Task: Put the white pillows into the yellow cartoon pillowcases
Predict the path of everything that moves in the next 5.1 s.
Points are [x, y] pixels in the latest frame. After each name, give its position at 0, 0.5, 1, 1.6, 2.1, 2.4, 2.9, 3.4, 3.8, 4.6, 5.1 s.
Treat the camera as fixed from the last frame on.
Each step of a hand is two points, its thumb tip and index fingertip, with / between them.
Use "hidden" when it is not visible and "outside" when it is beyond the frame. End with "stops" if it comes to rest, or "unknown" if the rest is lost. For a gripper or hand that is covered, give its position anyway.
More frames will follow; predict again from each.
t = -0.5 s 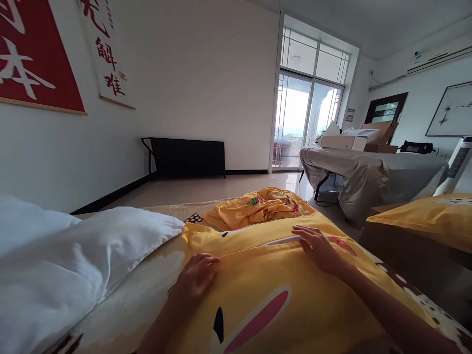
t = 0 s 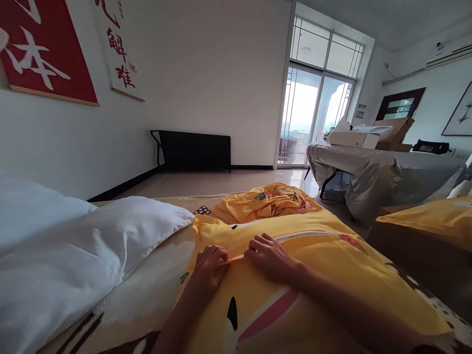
left hand: [223, 262]/[225, 265] [218, 266]/[223, 272] [210, 273]/[204, 291] [217, 276]/[210, 284] [215, 279]/[212, 286] [214, 270]/[212, 278] [211, 266]/[209, 275] [210, 264]/[205, 274] [210, 265]/[205, 275] [220, 263]/[221, 269] [218, 264]/[217, 271]
right hand: [251, 256]/[251, 260] [253, 267]/[253, 270] [228, 288]/[227, 285] [230, 290]/[227, 286] [223, 280]/[219, 278] [218, 274]/[220, 275] [218, 269]/[219, 268] [217, 267]/[220, 268] [225, 266]/[225, 264] [229, 262]/[227, 258] [233, 263]/[229, 263]

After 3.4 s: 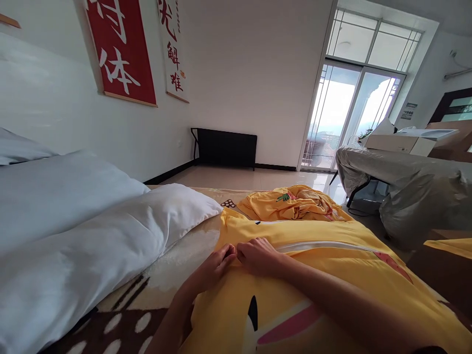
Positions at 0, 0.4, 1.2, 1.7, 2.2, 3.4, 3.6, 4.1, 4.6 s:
pillow in yellow cartoon pillowcase: [311, 277] [311, 278] [311, 278] [308, 276] [308, 277] [308, 275] [308, 276] [305, 272] [305, 266]
left hand: [237, 253]/[232, 262] [236, 255]/[231, 263] [245, 254]/[245, 260] [243, 255]/[242, 262] [244, 255]/[241, 260] [242, 255]/[243, 261] [243, 255]/[243, 262] [243, 256]/[243, 261] [247, 253]/[245, 260]
right hand: [242, 257]/[244, 259] [250, 258]/[249, 256] [253, 255]/[251, 250] [257, 257]/[253, 256] [280, 254]/[274, 249] [292, 248]/[292, 254] [297, 248]/[297, 250] [317, 248]/[314, 251] [341, 245]/[339, 248]

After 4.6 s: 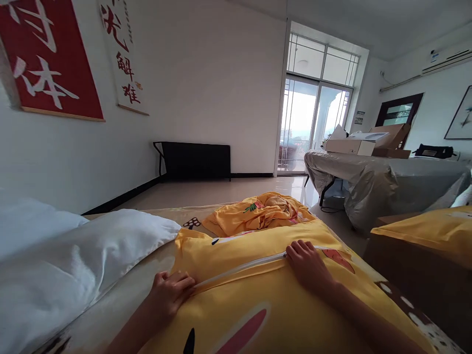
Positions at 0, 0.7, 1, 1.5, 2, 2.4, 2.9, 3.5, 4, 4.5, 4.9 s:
pillow in yellow cartoon pillowcase: [257, 285] [269, 279] [269, 273] [267, 273] [265, 275] [267, 274] [263, 276] [262, 277] stops
left hand: [193, 285]/[193, 294] [297, 245]/[302, 246] [302, 251]/[305, 253] [303, 253]/[305, 255] [303, 253]/[305, 258] [306, 254]/[314, 253] [310, 256]/[313, 261] stops
right hand: [291, 255]/[289, 259] [308, 251]/[307, 257] [311, 253]/[309, 259] [320, 249]/[319, 254] [323, 250]/[322, 255] [323, 250]/[323, 255] [321, 252]/[321, 257] [328, 254]/[328, 258] [335, 257]/[337, 260] [336, 254]/[338, 258] [337, 256]/[341, 261]

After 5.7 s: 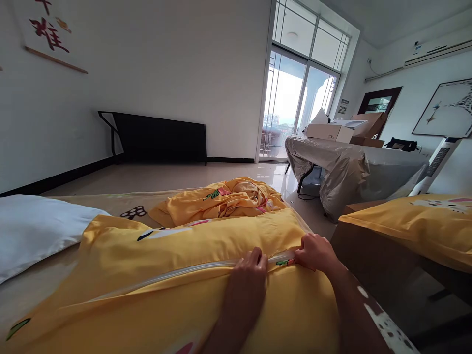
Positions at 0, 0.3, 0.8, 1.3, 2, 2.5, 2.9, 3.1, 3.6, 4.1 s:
pillow in yellow cartoon pillowcase: [183, 293] [182, 293] [182, 293] [184, 293] [186, 290] [200, 284] [208, 290] [210, 299] [205, 329] [206, 323]
left hand: [261, 263]/[265, 269] [263, 264]/[266, 268] [261, 264]/[265, 269] [261, 264]/[265, 268] [262, 262]/[266, 269] [206, 267]/[213, 264] unknown
right hand: [301, 251]/[304, 255] [301, 249]/[303, 248] [300, 253]/[300, 254] [306, 247]/[307, 256] [301, 248]/[301, 250] [301, 248]/[295, 242] [287, 255]/[288, 259] [293, 255]/[292, 264] [307, 237]/[313, 252] [299, 261]/[298, 266]

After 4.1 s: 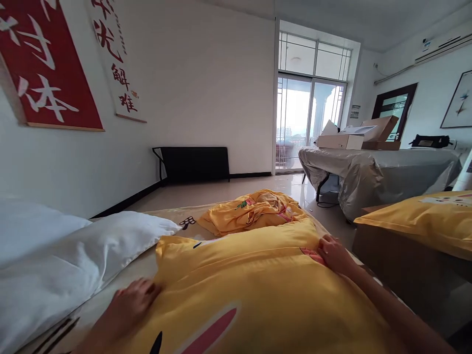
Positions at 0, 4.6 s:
pillow in yellow cartoon pillowcase: [251, 286] [250, 299]
right hand: [313, 247]/[314, 252] [293, 278]/[283, 255]

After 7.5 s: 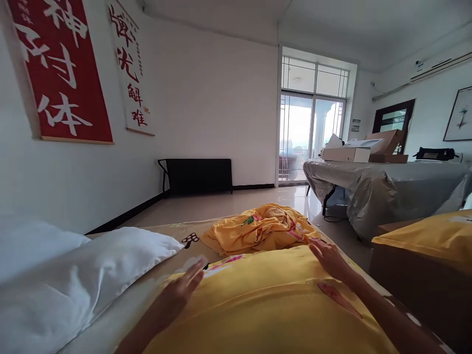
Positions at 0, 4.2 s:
pillow in yellow cartoon pillowcase: [265, 305] [273, 343]
left hand: [201, 274]/[206, 263] [208, 321]/[211, 294]
right hand: [310, 249]/[305, 243] [330, 286]/[319, 264]

